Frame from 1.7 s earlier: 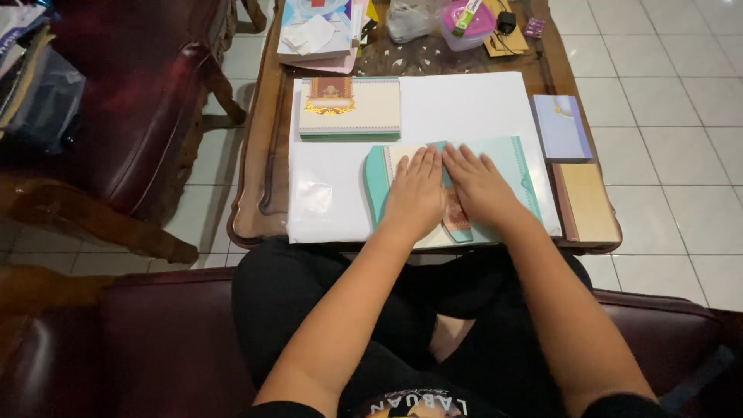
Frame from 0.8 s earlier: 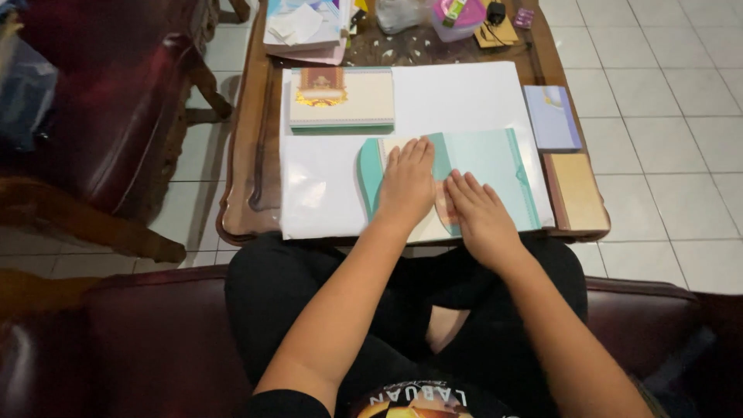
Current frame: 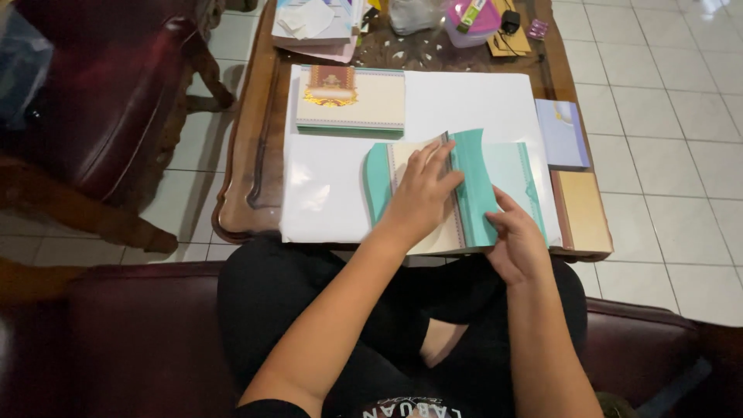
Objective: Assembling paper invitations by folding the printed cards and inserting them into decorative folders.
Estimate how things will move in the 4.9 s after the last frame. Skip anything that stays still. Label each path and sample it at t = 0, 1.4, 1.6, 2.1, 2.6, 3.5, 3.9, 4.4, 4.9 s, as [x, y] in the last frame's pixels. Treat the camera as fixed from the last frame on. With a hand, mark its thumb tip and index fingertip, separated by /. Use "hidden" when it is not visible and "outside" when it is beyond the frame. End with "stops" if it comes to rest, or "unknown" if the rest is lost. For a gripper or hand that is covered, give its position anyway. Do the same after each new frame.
cream and teal invitation folder: [439, 195] [431, 197] [431, 198] [429, 197] [429, 198] [426, 195] [427, 197] [429, 119] [369, 71]
left hand: [443, 183]/[457, 181] [444, 184]/[443, 158] [439, 183]/[441, 157] [440, 184]/[441, 157] [449, 186]/[455, 161] [458, 258]/[472, 219] [459, 245]/[469, 219] [392, 106]/[397, 95] [320, 89]/[304, 65]
right hand: [486, 215]/[483, 184] [451, 187]/[447, 158] [451, 183]/[446, 155] [455, 183]/[446, 156] [462, 207]/[457, 176] [484, 192]/[478, 167] [501, 189]/[487, 166] [479, 193]/[505, 156] [423, 100]/[423, 92]

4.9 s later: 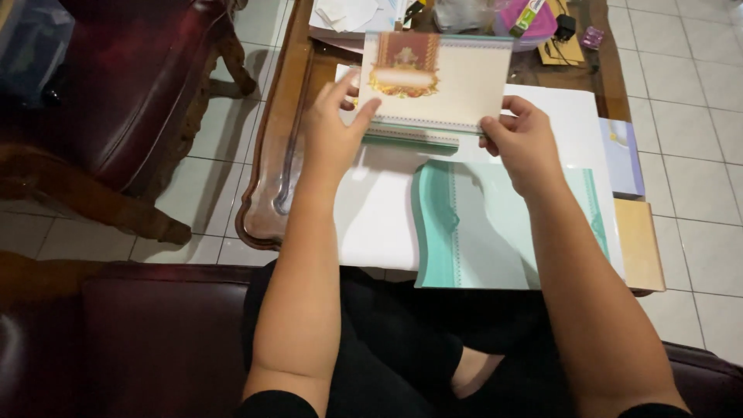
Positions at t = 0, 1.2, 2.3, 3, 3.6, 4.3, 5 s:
cream and teal invitation folder: [434, 84] [405, 105] stops
cream and teal invitation folder: [511, 226] [511, 226] [500, 223] [509, 221] [473, 221] [467, 218] [464, 216]
left hand: [377, 100]/[359, 70] [371, 142]/[360, 137] [517, 247]/[531, 228] [526, 246]/[528, 220] [530, 233]/[535, 218] [514, 239]/[517, 205] [497, 202]/[509, 172]
right hand: [485, 118]/[484, 108] [438, 148]/[454, 128] [588, 228]/[606, 217] [624, 272]/[606, 236] [528, 261]/[516, 226] [521, 253]/[510, 217] [524, 272]/[512, 234]

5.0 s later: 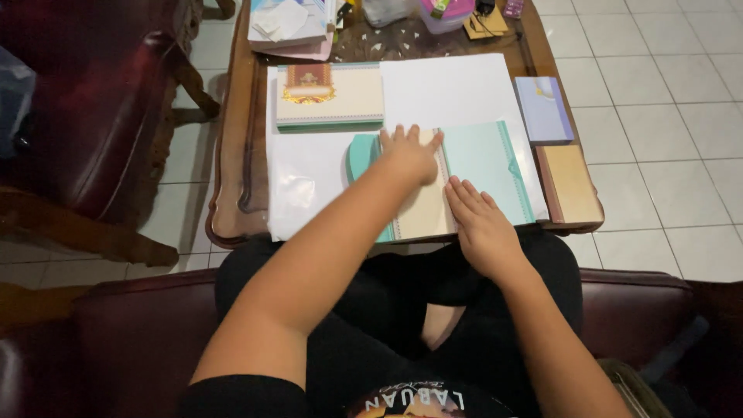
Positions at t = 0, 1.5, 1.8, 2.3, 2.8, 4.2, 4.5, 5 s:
cream and teal invitation folder: [414, 186] [425, 174] [424, 177] [425, 175] [428, 176] [418, 185] stops
left hand: [431, 163]/[440, 136] [386, 173]/[367, 139] [390, 171]/[391, 162] [399, 168]/[405, 166] [402, 178]/[405, 169] [436, 179]/[451, 158] [448, 158]/[451, 131] [442, 228]/[458, 162]
right hand: [460, 219]/[445, 188] [464, 171]/[449, 174] [460, 172]/[448, 171] [440, 178]/[451, 158] [405, 203]/[422, 189] [458, 200]/[455, 167] [459, 217]/[455, 185] [492, 161]/[497, 130]

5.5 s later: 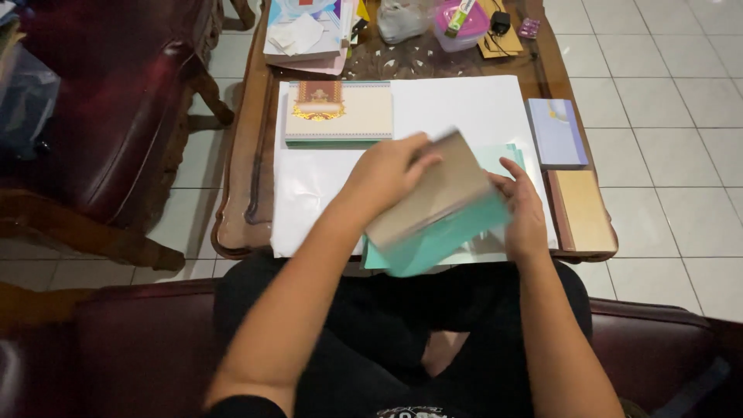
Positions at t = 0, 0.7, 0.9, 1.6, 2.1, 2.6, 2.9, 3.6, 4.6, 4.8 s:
cream and teal invitation folder: [437, 203] [411, 217] [412, 216] [418, 216] [411, 218] [412, 220] [410, 220] [409, 214] [403, 221] [404, 220]
left hand: [437, 160]/[428, 158] [433, 201]/[416, 162] [442, 220]/[427, 178] [435, 216]/[421, 175] [432, 211]/[418, 174] [430, 211]/[417, 174] [406, 204]/[414, 179] [421, 205]/[426, 204] [416, 205]/[407, 169] [415, 202]/[407, 170]
right hand: [527, 182]/[502, 162] [455, 224]/[440, 208] [451, 219]/[432, 194] [444, 195]/[426, 167] [462, 250]/[441, 216] [462, 248]/[440, 215] [428, 254]/[440, 211] [461, 221]/[459, 190] [422, 206]/[415, 175] [441, 239]/[430, 204]

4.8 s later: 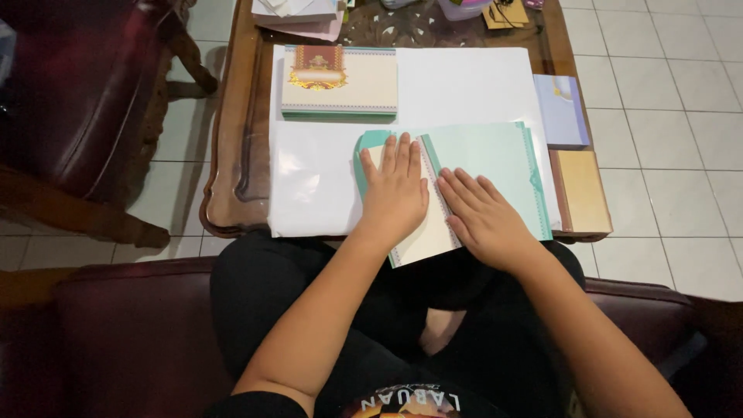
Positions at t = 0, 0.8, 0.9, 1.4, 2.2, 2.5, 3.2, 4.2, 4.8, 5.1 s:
cream and teal invitation folder: [413, 199] [412, 199] [412, 197] [406, 197] [346, 58] [344, 81] stops
cream and teal invitation folder: [470, 176] [470, 176] [470, 176] [470, 176] [470, 176] [470, 176] [470, 176] [463, 177] [421, 186] [430, 187]
left hand: [422, 180]/[415, 145] [442, 238]/[421, 186] [444, 265]/[423, 193] [432, 254]/[424, 195] [307, 74]/[270, 27] [338, 125]/[308, 90] [413, 161]/[407, 125] [479, 233]/[470, 188] [449, 192]/[443, 156] [453, 199]/[446, 156]
right hand: [448, 219]/[438, 182] [449, 216]/[438, 183] [441, 200]/[428, 168] [448, 213]/[437, 182] [415, 73]/[420, 59] [393, 90]/[403, 79] [531, 122]/[525, 120] [563, 192]/[535, 175] [477, 224]/[459, 193] [469, 177]/[447, 149]

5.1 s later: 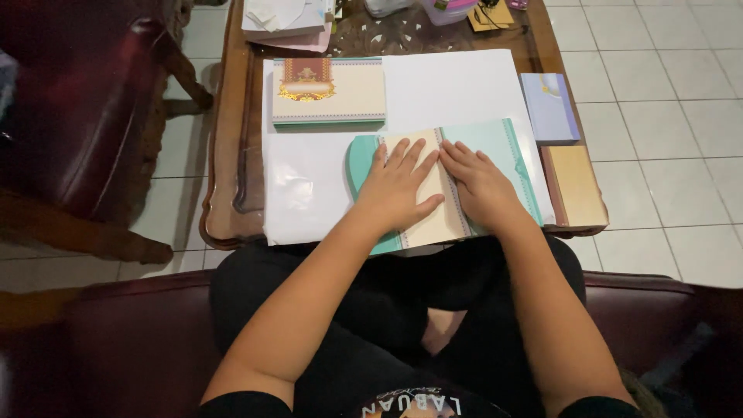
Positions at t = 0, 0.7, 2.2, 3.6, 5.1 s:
cream and teal invitation folder: [416, 188] [420, 188] [408, 203] [411, 189] [410, 190]
left hand: [444, 198]/[435, 157] [436, 157]/[437, 129] [452, 234]/[456, 174] [410, 178]/[412, 140] [419, 184]/[415, 153]
right hand: [458, 176]/[436, 150] [453, 164]/[436, 138] [497, 181]/[505, 144] [464, 203]/[445, 199] [456, 215]/[437, 182]

